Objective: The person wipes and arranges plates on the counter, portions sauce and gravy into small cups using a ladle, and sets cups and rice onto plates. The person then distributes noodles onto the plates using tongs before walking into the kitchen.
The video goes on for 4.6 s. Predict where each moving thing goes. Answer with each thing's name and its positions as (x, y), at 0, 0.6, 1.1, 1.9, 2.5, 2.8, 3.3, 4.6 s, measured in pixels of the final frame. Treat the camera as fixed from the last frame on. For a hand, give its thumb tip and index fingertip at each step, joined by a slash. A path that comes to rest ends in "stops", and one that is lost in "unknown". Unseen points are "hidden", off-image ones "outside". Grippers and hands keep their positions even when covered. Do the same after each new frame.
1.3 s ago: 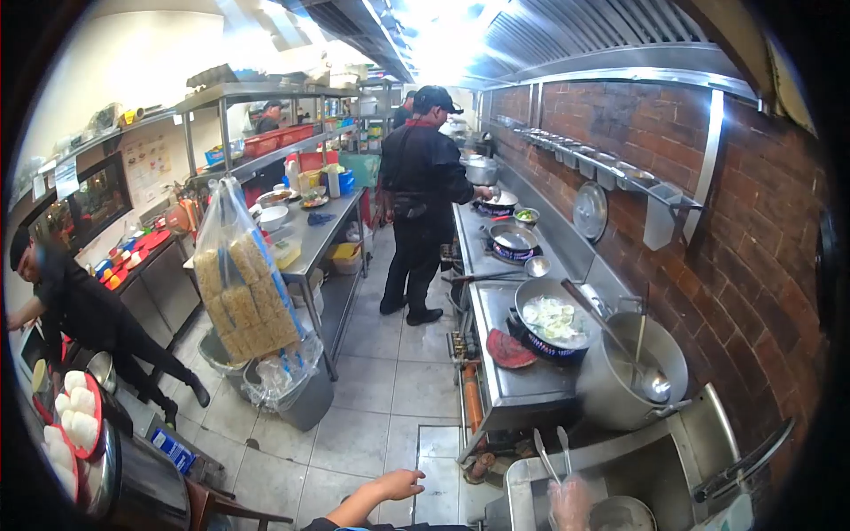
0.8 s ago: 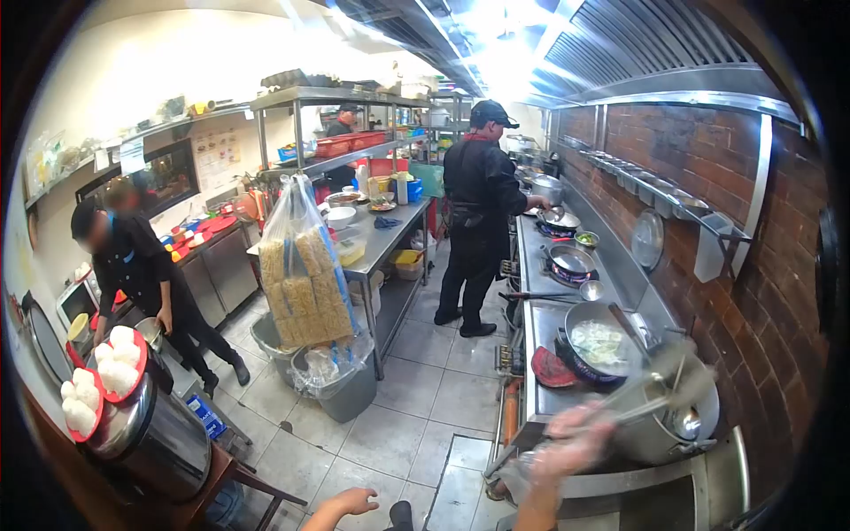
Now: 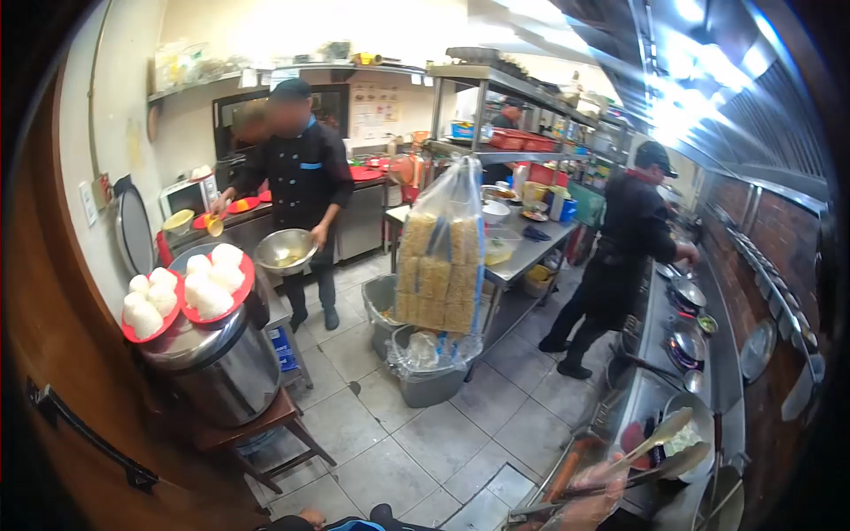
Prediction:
metal tongs: (615, 474) (550, 391) (487, 288) (499, 248) (436, 282) (431, 341) (444, 398) (541, 398)
left hand: (334, 515)/(329, 518) (324, 480)/(325, 485) (338, 449)/(336, 451) (350, 422)/(345, 425) (352, 406)/(350, 408) (354, 408)/(353, 410) (349, 466)/(345, 469) (482, 417)/(480, 418)
right hand: (620, 479)/(622, 447) (564, 372)/(543, 388) (487, 276)/(481, 294) (492, 244)/(492, 254) (436, 291)/(442, 301) (432, 343)/(442, 362) (441, 402)/(453, 414) (540, 398)/(538, 418)

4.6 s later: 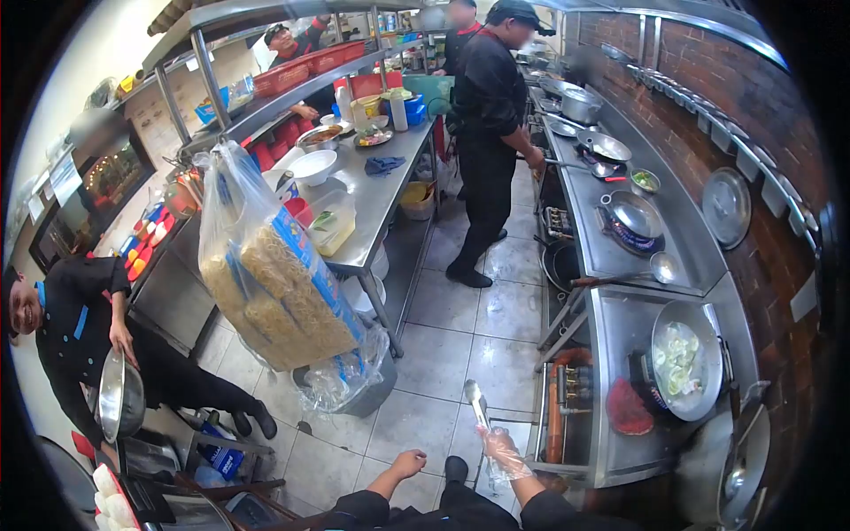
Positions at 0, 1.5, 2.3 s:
metal tongs: (481, 417) outside (315, 487)
left hand: (425, 458)/(425, 456) outside outside
right hand: (479, 423)/(490, 439) outside (312, 481)/(306, 483)

